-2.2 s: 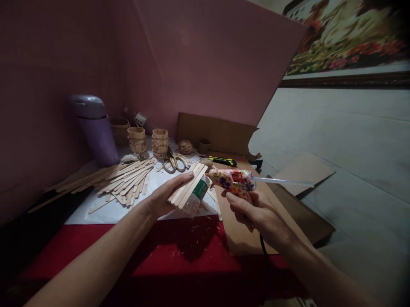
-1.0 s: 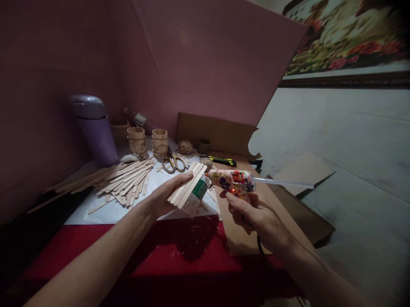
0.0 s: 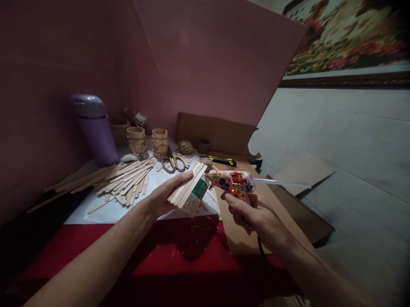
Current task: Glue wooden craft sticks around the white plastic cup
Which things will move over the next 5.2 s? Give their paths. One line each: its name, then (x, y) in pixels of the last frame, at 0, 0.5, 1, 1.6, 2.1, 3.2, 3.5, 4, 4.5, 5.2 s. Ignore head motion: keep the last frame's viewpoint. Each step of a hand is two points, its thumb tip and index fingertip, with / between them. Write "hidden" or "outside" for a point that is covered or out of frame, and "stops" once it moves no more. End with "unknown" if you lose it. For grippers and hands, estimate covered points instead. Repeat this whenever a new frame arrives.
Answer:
plastic cup covered with craft sticks: (190, 189) (190, 188) (184, 179) (173, 170) (176, 173) (187, 184) (186, 184) (188, 185) (188, 187) (181, 175)
floral hot glue gun: (234, 183) (238, 183) (247, 183) (250, 195) stops
wooden craft stick: hidden hidden hidden hidden (205, 170) (195, 184) (195, 183) (195, 185) (195, 187) (186, 174)
left hand: (194, 175)/(202, 183) (193, 175)/(203, 181) (182, 165)/(193, 172) (169, 155)/(179, 157) (172, 159)/(182, 162) (186, 170)/(196, 175) (187, 171)/(199, 174) (189, 172)/(201, 176) (196, 176)/(199, 181) (186, 168)/(187, 172)
right hand: (222, 193)/(233, 209) (229, 194)/(235, 213) (246, 187)/(246, 188) (198, 194)/(196, 190) (205, 168)/(205, 153) (204, 165)/(204, 165) (205, 163)/(205, 164) (202, 165)/(203, 166) (200, 166)/(201, 167) (195, 175)/(187, 172)

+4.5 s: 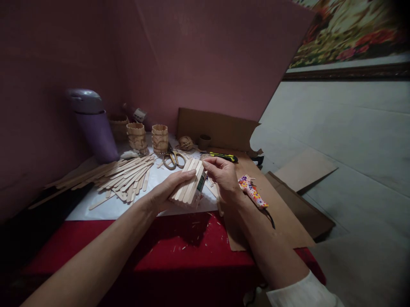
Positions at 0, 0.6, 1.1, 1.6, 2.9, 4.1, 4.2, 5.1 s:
plastic cup covered with craft sticks: (189, 183) (181, 172) (181, 172) (181, 172) (170, 164) (172, 166) stops
wooden craft stick: (195, 183) (186, 170) (187, 170) (187, 169) hidden hidden hidden hidden
left hand: (197, 172)/(200, 177) (186, 164)/(188, 169) unknown
right hand: (201, 162)/(202, 163) (196, 172)/(188, 169) (183, 188)/(181, 169) (182, 188)/(185, 164) (202, 171)/(197, 159) (198, 170)/(192, 170) (198, 170)/(192, 171) (182, 172)/(173, 158)

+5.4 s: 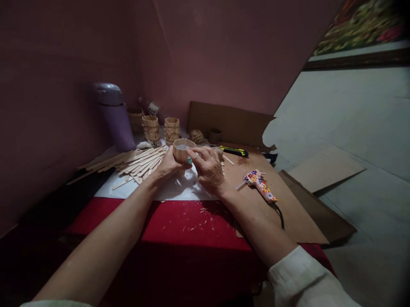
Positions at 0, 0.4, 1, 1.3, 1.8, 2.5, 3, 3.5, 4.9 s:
left hand: (192, 166)/(184, 149) (192, 166)/(183, 149) (192, 160)/(183, 146) (191, 149)/(187, 150) (193, 154)/(189, 153) (195, 157)/(191, 156) (198, 155)/(193, 151) (196, 150)/(195, 151) (184, 151)/(190, 148)
right hand: (193, 162)/(184, 149) (195, 162)/(183, 147) (195, 164)/(193, 148) (189, 174)/(188, 160) (193, 169)/(187, 162) (194, 168)/(187, 165) (199, 164)/(193, 153) (197, 165)/(192, 153) (208, 155)/(207, 161)

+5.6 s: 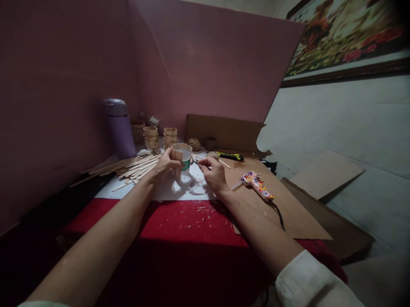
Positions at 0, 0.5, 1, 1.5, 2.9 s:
left hand: (184, 165)/(181, 152) (187, 167)/(184, 149) (186, 169)/(185, 150) (185, 170)/(183, 142) (185, 164)/(174, 139)
right hand: (199, 163)/(196, 164) (195, 166)/(189, 162) (193, 167)/(187, 161) (192, 167)/(186, 167) (198, 162)/(193, 160)

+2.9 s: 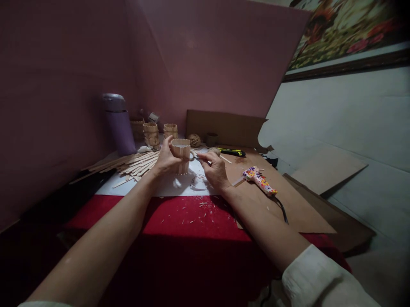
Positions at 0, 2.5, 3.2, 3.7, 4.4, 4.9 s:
left hand: (186, 160)/(175, 135) (165, 132)/(168, 142) (167, 132)/(168, 143) (166, 133)/(168, 144) (164, 142)/(168, 147) (157, 151)/(157, 150)
right hand: (199, 158)/(194, 156) (222, 152)/(220, 153) (226, 156)/(230, 157) unknown

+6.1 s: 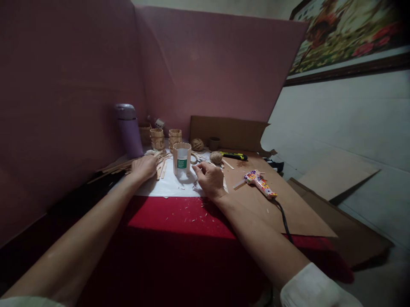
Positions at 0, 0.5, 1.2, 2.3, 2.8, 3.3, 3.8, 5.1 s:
plastic cup covered with craft sticks: (182, 159) (182, 159) (182, 159) (182, 159) (182, 159) (183, 156) (184, 152) (201, 162)
floral hot glue gun: (259, 183) (259, 183) (259, 183) (259, 183) (259, 183) (259, 183) (254, 179) (213, 162)
bunch of wooden craft sticks: (159, 159) (163, 131) (206, 179) (206, 182) (206, 182) (206, 182) (206, 182) hidden
wooden craft stick: hidden hidden hidden (217, 157) (213, 163) (212, 173) hidden hidden
left hand: (156, 166)/(156, 166) (166, 141)/(167, 149) (200, 173)/(202, 176) (211, 166)/(205, 174) (182, 154)/(173, 135) (188, 161)/(187, 151) (182, 138)/(188, 147) (200, 152)/(208, 157)
right hand: (194, 166)/(194, 169) (220, 146)/(215, 151) (217, 152)/(215, 158) (215, 149)/(219, 157) (210, 157)/(217, 150) (209, 160)/(208, 161) (251, 184)/(259, 180) (210, 176)/(224, 187)

